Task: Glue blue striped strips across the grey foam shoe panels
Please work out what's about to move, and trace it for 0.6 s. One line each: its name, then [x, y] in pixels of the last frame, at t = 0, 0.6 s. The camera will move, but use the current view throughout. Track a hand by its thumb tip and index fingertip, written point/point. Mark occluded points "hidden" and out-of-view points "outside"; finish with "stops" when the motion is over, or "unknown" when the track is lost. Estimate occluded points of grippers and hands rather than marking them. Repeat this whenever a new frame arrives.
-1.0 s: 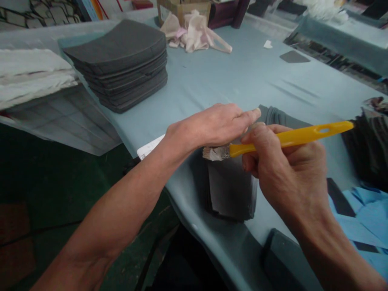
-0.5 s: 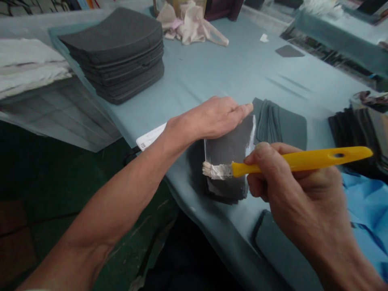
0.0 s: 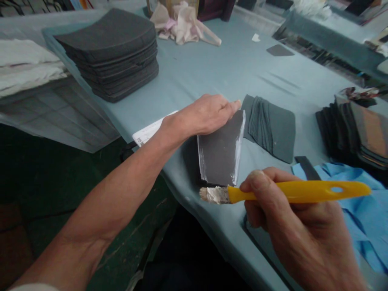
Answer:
yellow-handled glue brush: [282, 192] [254, 122]
right hand: [248, 168]/[246, 199] [236, 106]/[232, 129]

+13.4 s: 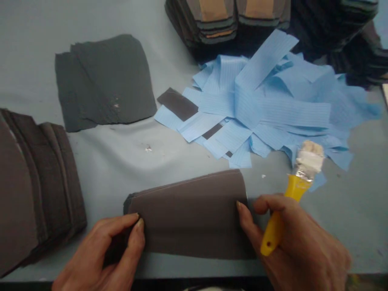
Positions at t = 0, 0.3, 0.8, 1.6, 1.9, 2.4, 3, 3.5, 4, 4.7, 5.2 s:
yellow-handled glue brush: [293, 196] [271, 199] [259, 203] [254, 206] [254, 204] [217, 212] [239, 204] [244, 204] [245, 202] outside outside
grey foam shoe panel: [191, 217] [187, 223] [190, 227] [192, 239] [193, 227] [185, 224] [189, 223] stops
right hand: [246, 203]/[254, 209] [246, 212]/[231, 212] [214, 229]/[230, 214] [215, 247]/[230, 214] [215, 241]/[229, 216] [189, 237]/[194, 231] [205, 229]/[213, 215] [208, 233]/[217, 217] [207, 252]/[222, 214] outside/[288, 262] outside/[194, 284]

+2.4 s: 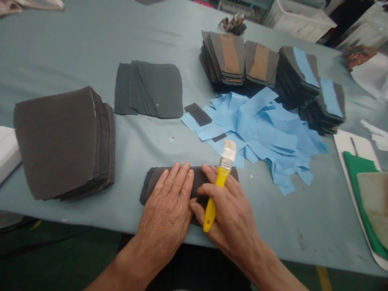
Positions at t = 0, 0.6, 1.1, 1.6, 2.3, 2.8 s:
yellow-handled glue brush: [219, 184] [234, 185] [237, 186] [238, 186] [297, 205] [212, 216]
left hand: [189, 198]/[194, 174] [192, 196]/[194, 172] [203, 205]/[195, 173] [200, 203]/[193, 172] [241, 211]/[221, 173] [226, 207]/[218, 175]
right hand: [197, 200]/[201, 196] [206, 202]/[214, 193] [208, 207]/[216, 196] [203, 224]/[219, 196] [236, 237]/[262, 197] [230, 218]/[203, 216]

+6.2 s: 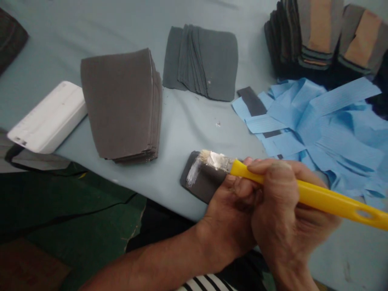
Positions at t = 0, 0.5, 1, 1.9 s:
yellow-handled glue brush: [291, 188] outside outside outside
left hand: [269, 204]/[269, 186] [278, 203]/[274, 167] [263, 193]/[270, 167] [263, 194]/[271, 166]
right hand: [264, 160]/[246, 172] outside outside/[358, 236] outside/[380, 250]

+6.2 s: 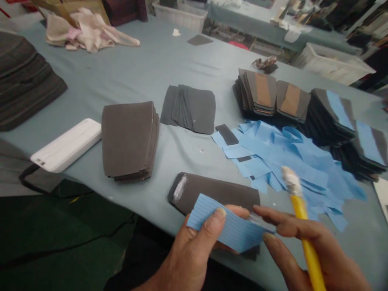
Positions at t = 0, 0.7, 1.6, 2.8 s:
yellow-handled glue brush: hidden [235, 203] [209, 182] [205, 181]
blue striped strip: [227, 226] [210, 216] [195, 199] [194, 196]
left hand: [219, 208]/[238, 212] [225, 215]/[243, 213] [174, 235]/[184, 220] [174, 217]/[182, 202]

